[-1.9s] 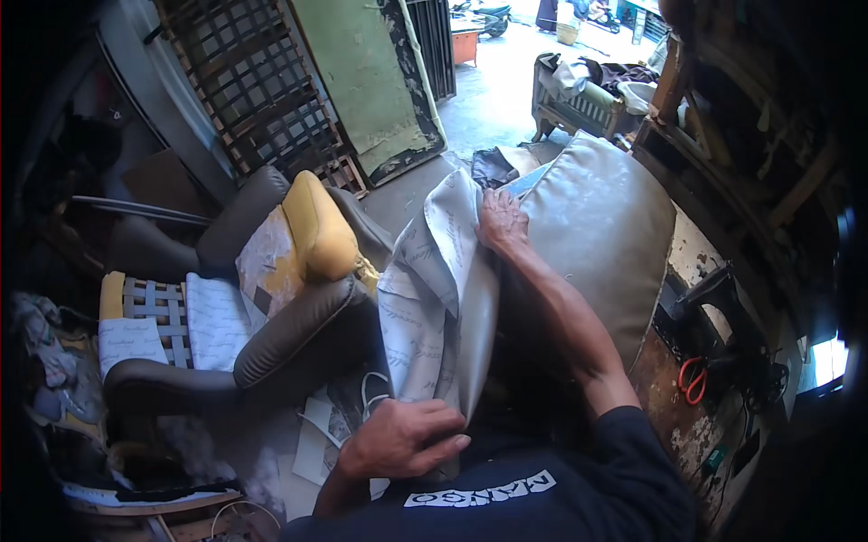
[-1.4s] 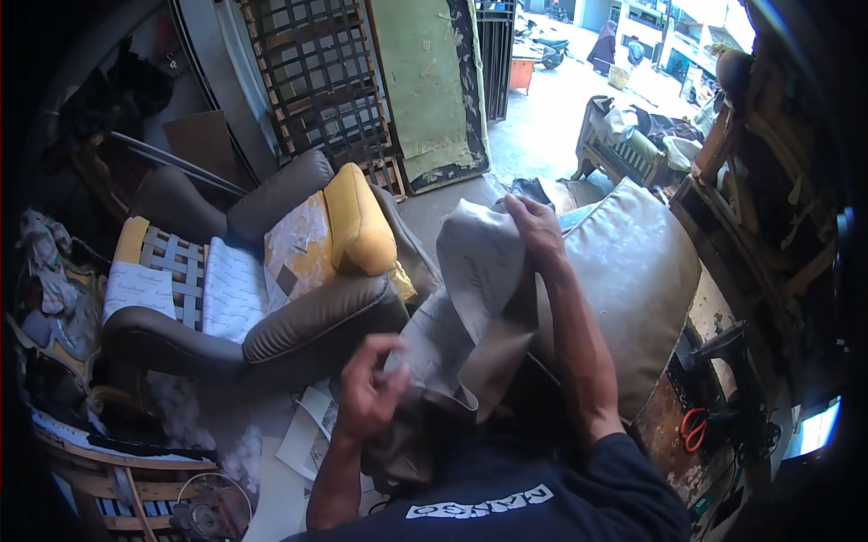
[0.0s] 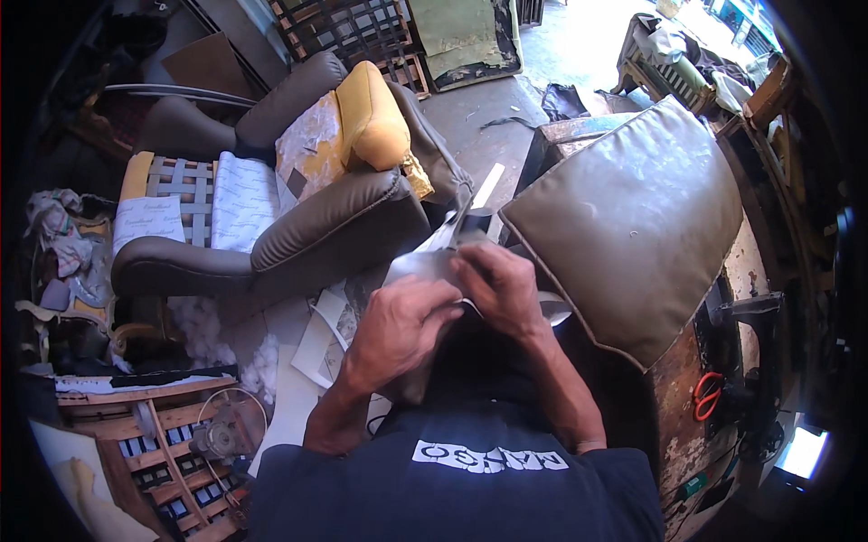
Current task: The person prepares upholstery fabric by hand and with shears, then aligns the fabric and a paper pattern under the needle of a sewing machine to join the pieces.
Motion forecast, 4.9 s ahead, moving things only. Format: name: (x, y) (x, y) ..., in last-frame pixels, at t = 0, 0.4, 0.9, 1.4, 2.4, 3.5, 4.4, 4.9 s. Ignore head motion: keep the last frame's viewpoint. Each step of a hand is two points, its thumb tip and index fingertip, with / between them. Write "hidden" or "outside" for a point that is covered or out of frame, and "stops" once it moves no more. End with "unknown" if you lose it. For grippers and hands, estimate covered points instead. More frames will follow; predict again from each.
brown faux leather cover with white printed backing: (427, 278) (443, 280) (437, 282) (430, 288) (387, 270) (434, 278) (471, 284) (489, 295)
left hand: (454, 314)/(452, 297) (451, 299)/(438, 279) (448, 295)/(444, 276) (426, 287)/(427, 272) (303, 261)/(291, 251) (361, 253)/(357, 246) (536, 326)/(543, 315) (538, 279)/(539, 276)
right hand: (458, 265)/(461, 255) (467, 295)/(466, 281) (467, 302)/(461, 287) (466, 309)/(457, 287) (507, 257)/(513, 253) (538, 275)/(531, 274) (555, 322)/(548, 321) (704, 399)/(716, 397)

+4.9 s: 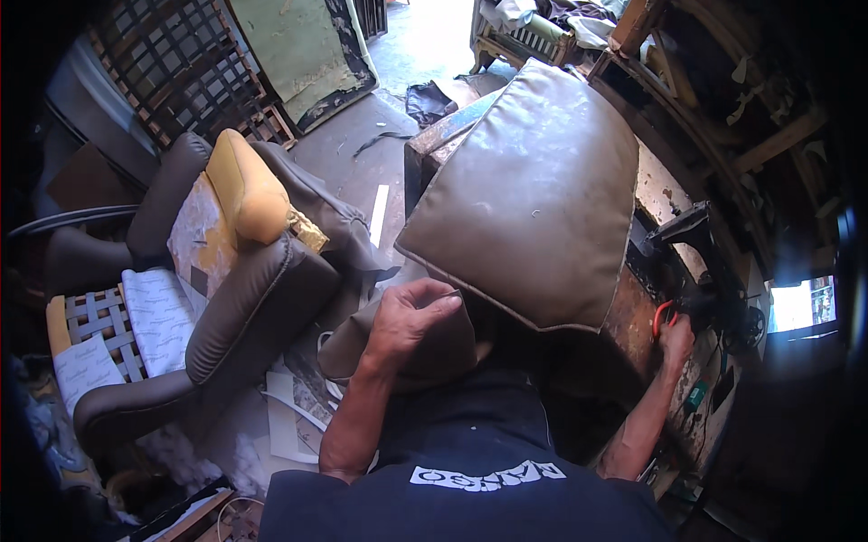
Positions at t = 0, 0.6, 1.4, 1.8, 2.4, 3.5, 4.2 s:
brown faux leather cover with white printed backing: (414, 341) (418, 346) (417, 312) (225, 277) (214, 285) stops
padded brown faux leather panel: (529, 196) (529, 196) (529, 196) (529, 196) (533, 191) (287, 218) (398, 194)
orange-handled shears: (666, 314) (503, 363) (625, 319) (670, 325) stops
left hand: (456, 301)/(455, 295) (456, 321)/(457, 315) (306, 282)/(308, 273) (122, 258)/(116, 258) (510, 290)/(542, 275) unknown
right hand: (666, 320)/(677, 313) (484, 388)/(500, 342) (614, 306)/(632, 289) (605, 336)/(624, 294) (563, 307)/(574, 278) (569, 50)/(572, 51) (459, 218)/(462, 213)

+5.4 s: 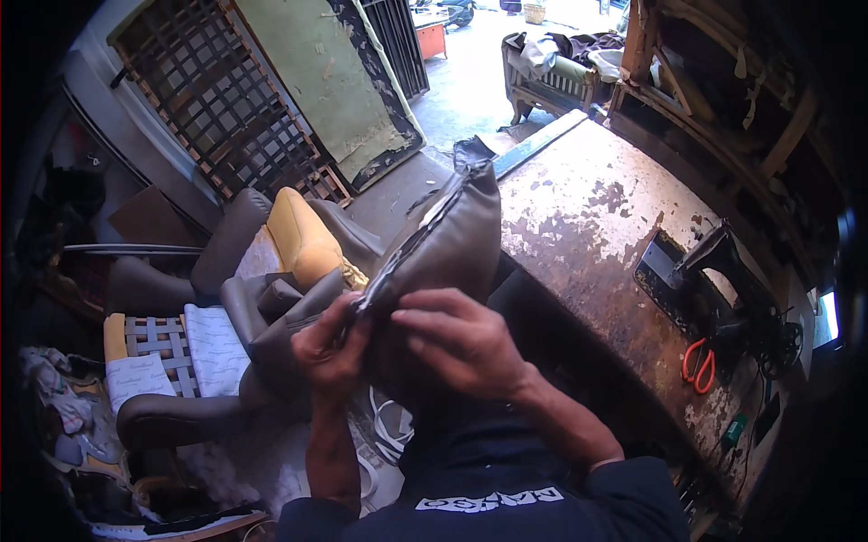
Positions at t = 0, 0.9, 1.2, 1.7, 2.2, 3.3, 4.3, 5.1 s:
padded brown faux leather panel: (434, 271) (404, 347) (430, 350) (448, 342) (427, 338) (436, 318) (436, 328) (441, 331)
left hand: (363, 319)/(354, 293) (300, 317)/(300, 299) (327, 309)/(330, 294) (348, 306)/(350, 288) (333, 313)/(332, 298) (499, 300)/(508, 287) (493, 320)/(497, 307) (477, 326)/(482, 315)
right hand: (417, 344)/(402, 315) (527, 343)/(536, 320) (547, 345)/(560, 321) (560, 332)/(572, 311) (521, 310)/(523, 277) (510, 320)/(510, 298) (496, 333)/(499, 304) (492, 346)/(499, 317)

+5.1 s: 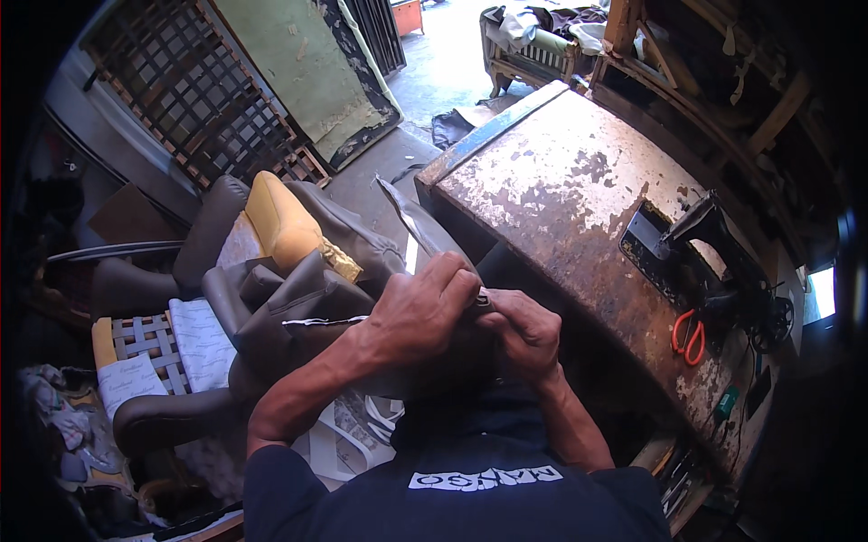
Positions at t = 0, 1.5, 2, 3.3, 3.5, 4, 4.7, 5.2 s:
padded brown faux leather panel: (427, 305) (425, 306) (383, 277) (381, 295) (384, 295) (388, 290) stops
orange-handled shears: (690, 328) (690, 328) (690, 328) (690, 323) (549, 359) (479, 358) (493, 366) (663, 327)
left hand: (463, 299)/(468, 287) (417, 322)/(421, 320) (399, 303)/(396, 302) (435, 327)/(433, 328) (435, 328)/(433, 328) (439, 329)/(437, 327) (432, 327)/(432, 328) (437, 333)/(431, 328)
right hand: (479, 319)/(485, 289) (432, 363)/(450, 300) (376, 361)/(421, 312) (687, 339)/(688, 332) (553, 371)/(558, 364) (472, 370)/(504, 374) (483, 378)/(514, 383) (649, 335)/(672, 324)

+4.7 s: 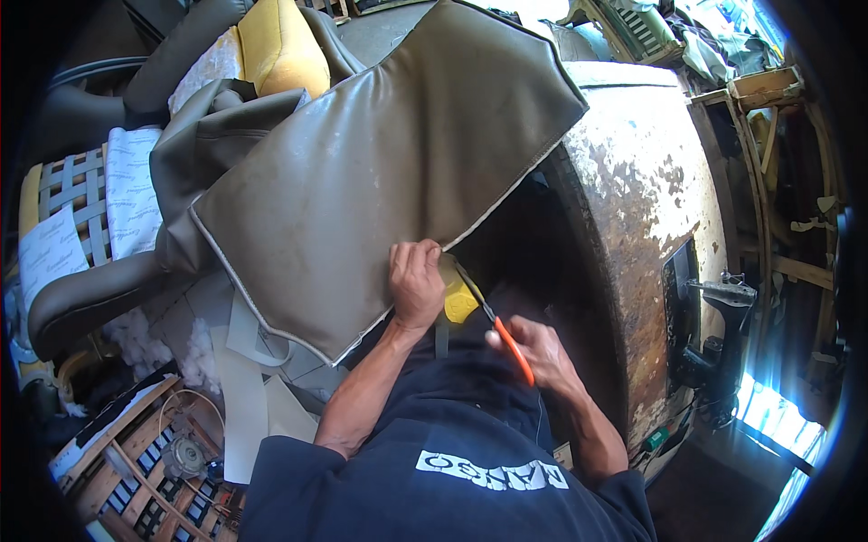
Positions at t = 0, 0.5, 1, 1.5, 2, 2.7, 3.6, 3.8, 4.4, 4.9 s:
brown faux leather cover with white printed backing: (210, 138) (210, 138) (210, 138) (210, 138) (210, 138) (210, 138) (210, 138) (210, 138) (216, 162) outside
padded brown faux leather panel: (382, 173) (389, 169) (539, 258) (713, 400) (669, 203) (655, 209) (649, 196) (635, 184) (702, 208) (702, 208)
orange-handled shears: (502, 329) (648, 355) (666, 377) stops
left hand: (440, 251)/(440, 251) (440, 257)/(437, 249) (269, 365)/(285, 340) unknown
right hand: (486, 338)/(508, 349) (635, 355)/(654, 356) (512, 189)/(566, 85) (651, 339)/(669, 286) (644, 288)/(647, 285) (611, 299)/(632, 273) (603, 320)/(626, 296) (618, 324)/(631, 307) (664, 319)/(655, 307) (693, 259)/(692, 237)

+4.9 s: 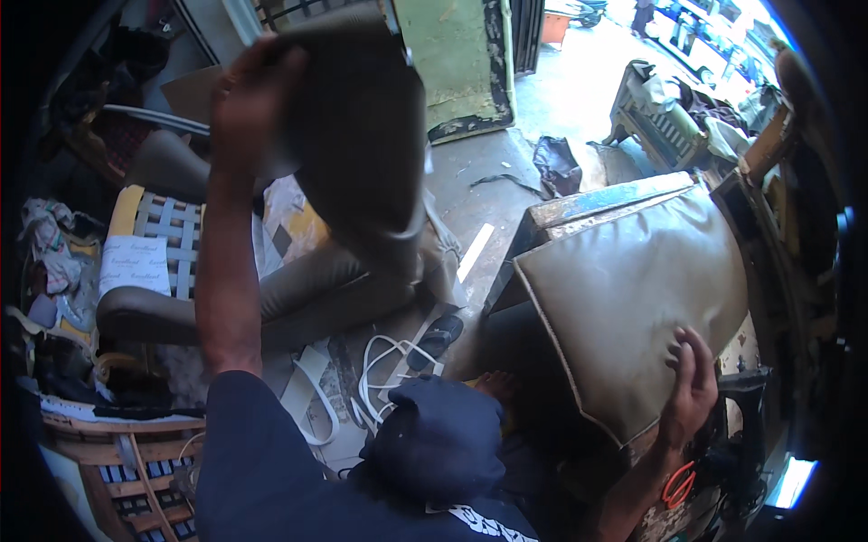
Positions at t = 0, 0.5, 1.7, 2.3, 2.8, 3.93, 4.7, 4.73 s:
brown faux leather cover with white printed backing: (355, 142) (652, 226) (666, 291) (646, 297) (710, 323) (673, 335) (661, 307) (661, 306)
padded brown faux leather panel: (631, 305) (631, 305) (631, 305) (631, 305) (631, 305) (631, 305) (629, 326) (630, 329)
left hand: (291, 59)/(300, 43) (500, 107)/(511, 102) (641, 98)/(634, 88) (641, 157)/(635, 138) (742, 227)/(745, 221) (695, 336)/(707, 350) (683, 337)/(687, 298) (682, 338)/(690, 298)
right hand: (685, 349)/(685, 329) (700, 322)/(697, 307) (675, 380)/(706, 357) (660, 344)/(673, 339) (653, 367)/(653, 367) (675, 380)/(683, 374) (584, 361)/(595, 355) (575, 355)/(587, 349)

